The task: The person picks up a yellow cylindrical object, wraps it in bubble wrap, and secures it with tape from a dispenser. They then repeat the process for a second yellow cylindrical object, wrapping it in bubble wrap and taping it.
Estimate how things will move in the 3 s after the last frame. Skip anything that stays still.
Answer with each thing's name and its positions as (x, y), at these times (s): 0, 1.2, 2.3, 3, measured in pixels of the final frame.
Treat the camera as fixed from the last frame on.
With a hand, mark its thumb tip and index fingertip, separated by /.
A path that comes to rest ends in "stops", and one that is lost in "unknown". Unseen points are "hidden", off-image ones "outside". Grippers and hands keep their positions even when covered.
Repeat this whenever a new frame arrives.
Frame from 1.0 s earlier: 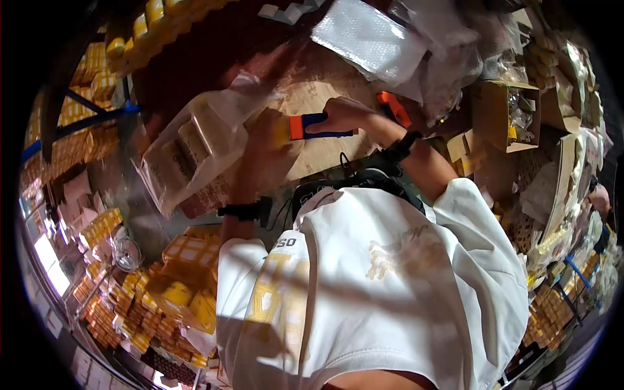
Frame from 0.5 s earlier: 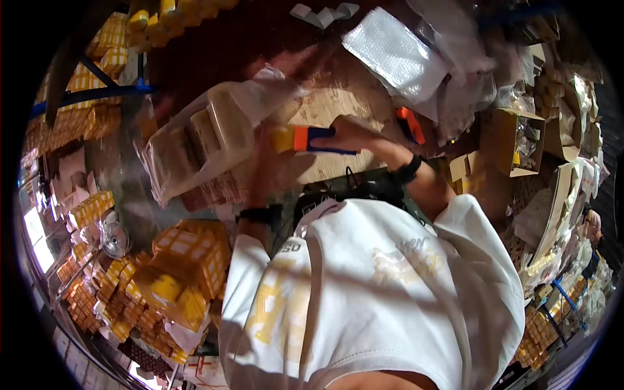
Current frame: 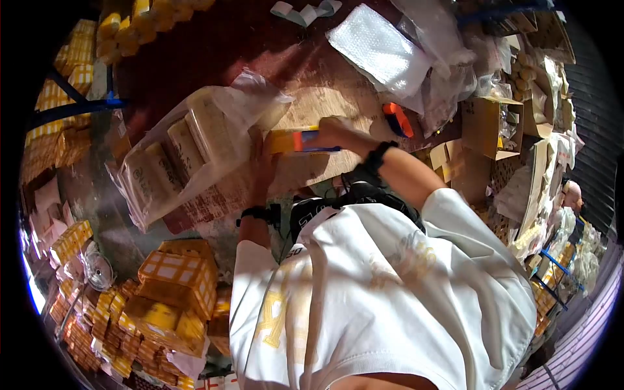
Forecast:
blue and orange tape dispenser: (309, 141) (372, 129) (339, 139) (373, 140)
yellow wrapped cylinder: (273, 143) (306, 132) (315, 143) (286, 152)
left hand: (279, 152)/(269, 131) (339, 141)/(342, 117) (334, 139)/(323, 123) (292, 155)/(262, 138)
right hand: (301, 150)/(323, 137) (376, 133)/(384, 134) (334, 145)/(351, 140) (369, 142)/(382, 141)

